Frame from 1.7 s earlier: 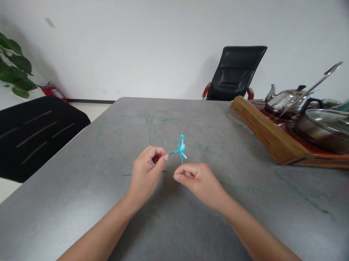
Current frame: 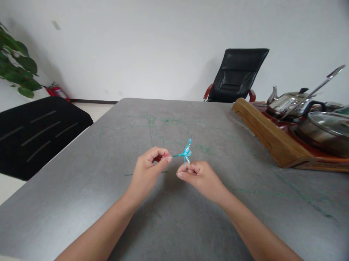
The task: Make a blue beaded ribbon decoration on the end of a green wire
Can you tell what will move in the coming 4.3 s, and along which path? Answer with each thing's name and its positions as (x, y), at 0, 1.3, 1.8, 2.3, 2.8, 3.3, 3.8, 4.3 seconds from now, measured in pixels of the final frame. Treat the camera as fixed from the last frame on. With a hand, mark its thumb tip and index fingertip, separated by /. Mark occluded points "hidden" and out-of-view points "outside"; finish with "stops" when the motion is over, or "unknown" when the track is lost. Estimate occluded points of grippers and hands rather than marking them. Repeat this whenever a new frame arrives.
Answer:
blue beaded ribbon flower on green wire stem: (185, 154) (200, 187) (188, 157) (181, 152) (190, 165) (199, 187) (186, 156) (184, 155)
left hand: (170, 157)/(169, 160) (183, 176)/(183, 183) (173, 159)/(171, 162) (167, 157)/(168, 160) (176, 166)/(179, 170) (183, 176)/(182, 184) (170, 158)/(170, 161) (169, 159)/(172, 163)
right hand: (178, 173)/(180, 179) (195, 160)/(194, 164) (182, 167)/(185, 173) (176, 179)/(175, 187) (194, 162)/(190, 167) (193, 161)/(195, 164) (173, 175)/(177, 181) (180, 177)/(176, 184)

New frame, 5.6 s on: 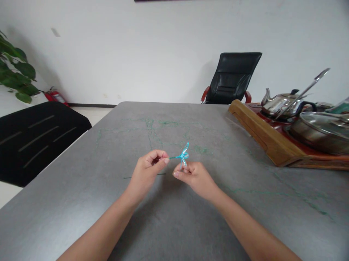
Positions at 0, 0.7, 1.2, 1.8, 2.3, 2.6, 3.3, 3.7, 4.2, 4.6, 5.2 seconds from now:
blue beaded ribbon flower on green wire stem: (183, 156) (187, 168) (193, 182) (180, 153) (187, 162) (194, 181) (168, 145) (180, 153) (183, 156) (181, 154) (187, 171)
thin green wrapping thread: hidden hidden (189, 165) (189, 164) (190, 164) (190, 163) (187, 161) (171, 172) hidden hidden hidden
left hand: (169, 158)/(168, 161) (174, 168)/(177, 172) (179, 175)/(177, 179) (166, 158)/(166, 159) (173, 165)/(174, 169) (180, 173)/(181, 179) (164, 153)/(160, 151) (170, 158)/(168, 160) (169, 159)/(168, 158) (167, 160)/(170, 164) (171, 166)/(176, 169)
right hand: (174, 173)/(178, 179) (188, 166)/(184, 172) (190, 161)/(191, 165) (174, 178)/(172, 186) (189, 165)/(184, 171) (193, 159)/(192, 164) (187, 162)/(184, 164) (171, 173)/(170, 168) (178, 175)/(171, 180) (181, 173)/(174, 178) (188, 163)/(185, 167)

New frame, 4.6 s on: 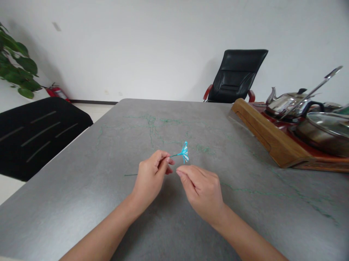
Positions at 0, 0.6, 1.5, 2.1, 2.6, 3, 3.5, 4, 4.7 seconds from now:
blue beaded ribbon flower on green wire stem: (183, 153) (189, 170) (187, 154) (185, 155) (198, 184) (197, 178) (182, 152) (191, 159) (197, 178)
left hand: (169, 159)/(172, 162) (173, 164)/(177, 167) (170, 158)/(170, 163) (168, 160)/(172, 164) (181, 174)/(186, 178) (178, 171)/(182, 173) (167, 156)/(168, 161) (174, 164)/(178, 168) (179, 171)/(182, 175)
right hand: (183, 172)/(175, 176) (191, 162)/(187, 166) (178, 171)/(182, 175) (184, 175)/(180, 182) (197, 158)/(194, 162) (188, 163)/(191, 168) (177, 175)/(175, 182) (188, 167)/(184, 172) (189, 163)/(191, 166)

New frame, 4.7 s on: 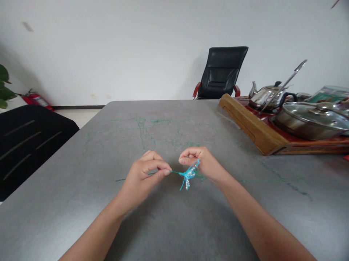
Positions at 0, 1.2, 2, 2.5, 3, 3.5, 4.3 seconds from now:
blue beaded ribbon flower on green wire stem: (187, 175) (181, 161) (184, 166) (171, 150) (179, 156) (187, 181) (171, 148)
left hand: (169, 170)/(172, 174) (164, 164)/(169, 168) (166, 165)/(169, 168) (156, 157)/(159, 162) (162, 164)/(166, 167) (169, 170)/(174, 173) (157, 156)/(158, 159)
right hand: (179, 161)/(182, 164) (178, 164)/(177, 170) (174, 164)/(180, 166) (165, 177)/(169, 184) (176, 168)/(172, 173) (183, 153)/(184, 157) (168, 176)/(165, 184)

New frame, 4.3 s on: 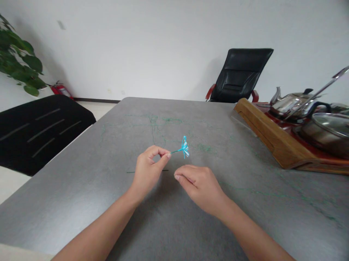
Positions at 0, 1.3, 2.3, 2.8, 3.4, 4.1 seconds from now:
blue beaded ribbon flower on green wire stem: (183, 148) (195, 170) (189, 157) (198, 183) (188, 153) (192, 170)
left hand: (169, 154)/(170, 157) (180, 164)/(182, 167) (172, 159)/(177, 161) (181, 171)/(188, 175) (172, 155)/(173, 158) (178, 165)/(182, 167)
right hand: (179, 175)/(175, 182) (190, 160)/(191, 164) (185, 171)/(180, 177) (198, 157)/(197, 163) (178, 170)/(179, 176) (193, 163)/(188, 168)

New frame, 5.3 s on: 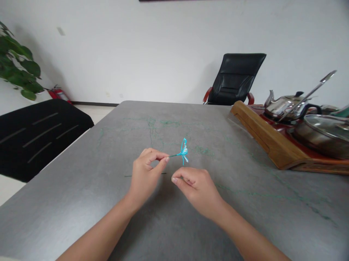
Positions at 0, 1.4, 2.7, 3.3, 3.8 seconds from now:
blue beaded ribbon flower on green wire stem: (183, 152) (184, 153) (193, 170) (184, 154) (187, 159)
left hand: (167, 157)/(170, 160) (168, 157)/(170, 160) (177, 166)/(179, 170) (168, 158)/(171, 160) (170, 161)/(172, 164)
right hand: (175, 177)/(174, 186) (177, 171)/(179, 177) (190, 162)/(191, 165) (177, 177)/(173, 184) (185, 175)/(181, 181)

